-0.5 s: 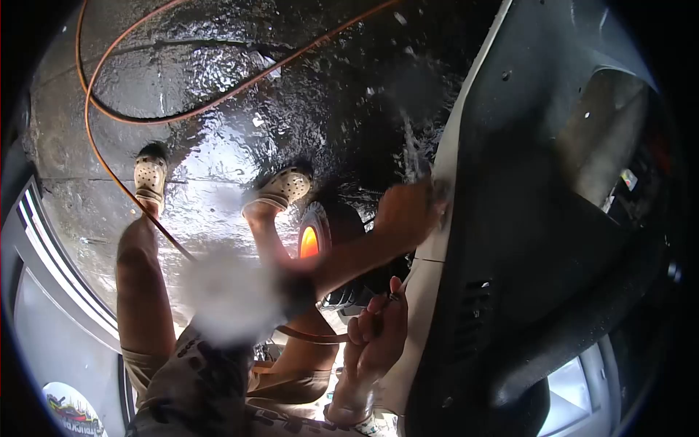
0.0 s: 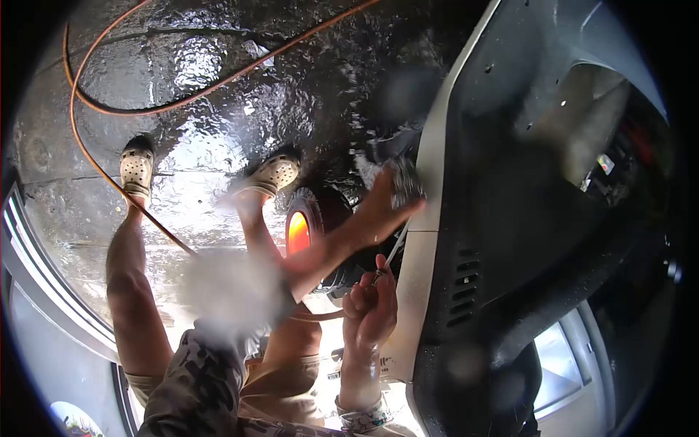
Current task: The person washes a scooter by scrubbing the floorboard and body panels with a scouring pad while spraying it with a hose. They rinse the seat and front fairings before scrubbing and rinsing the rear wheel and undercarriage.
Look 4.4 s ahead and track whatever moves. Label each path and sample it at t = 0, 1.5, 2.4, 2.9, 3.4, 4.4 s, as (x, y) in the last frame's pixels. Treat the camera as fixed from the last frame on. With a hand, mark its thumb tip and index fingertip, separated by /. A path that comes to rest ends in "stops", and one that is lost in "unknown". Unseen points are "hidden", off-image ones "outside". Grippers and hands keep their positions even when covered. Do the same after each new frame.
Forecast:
orange water hose: (322, 317) (304, 429) (295, 434) (300, 424) (308, 432) (306, 435)
dark scouring pad: (405, 181) (397, 330) (392, 306) (380, 330) (397, 301) (359, 348)
left hand: (422, 187)/(418, 176) (398, 338)/(396, 333) (395, 326)/(395, 313) (387, 330)/(378, 320) (397, 316)/(396, 305) (361, 360)/(363, 352)
right hand: (386, 278)/(381, 258) (347, 414)/(344, 398) (337, 417)/(333, 400) (343, 405)/(339, 387) (356, 412)/(351, 398) (355, 419)/(350, 405)

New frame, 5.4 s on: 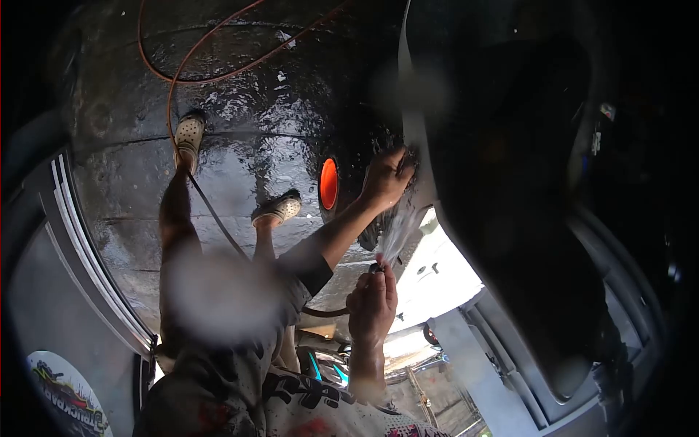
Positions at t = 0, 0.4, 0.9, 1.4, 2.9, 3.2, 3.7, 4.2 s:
orange water hose: (328, 314) (328, 318) (318, 323) (325, 325) (345, 396) (429, 399) (438, 410) (441, 416)
dark scouring pad: (407, 161) (416, 176) (407, 161) (401, 179) hidden hidden hidden hidden
left hand: (412, 171)/(415, 158) (420, 180)/(420, 171) (413, 175)/(415, 163) (404, 177)/(409, 163) (241, 234)/(228, 195) (97, 291)/(97, 278) (126, 298)/(124, 283) (361, 366)/(385, 341)
right hand: (377, 276)/(376, 258) (384, 279)/(381, 262) (379, 285)/(372, 265) (369, 289)/(377, 269) (409, 384)/(407, 368) (505, 395)/(494, 394) (511, 409)/(503, 411) outside

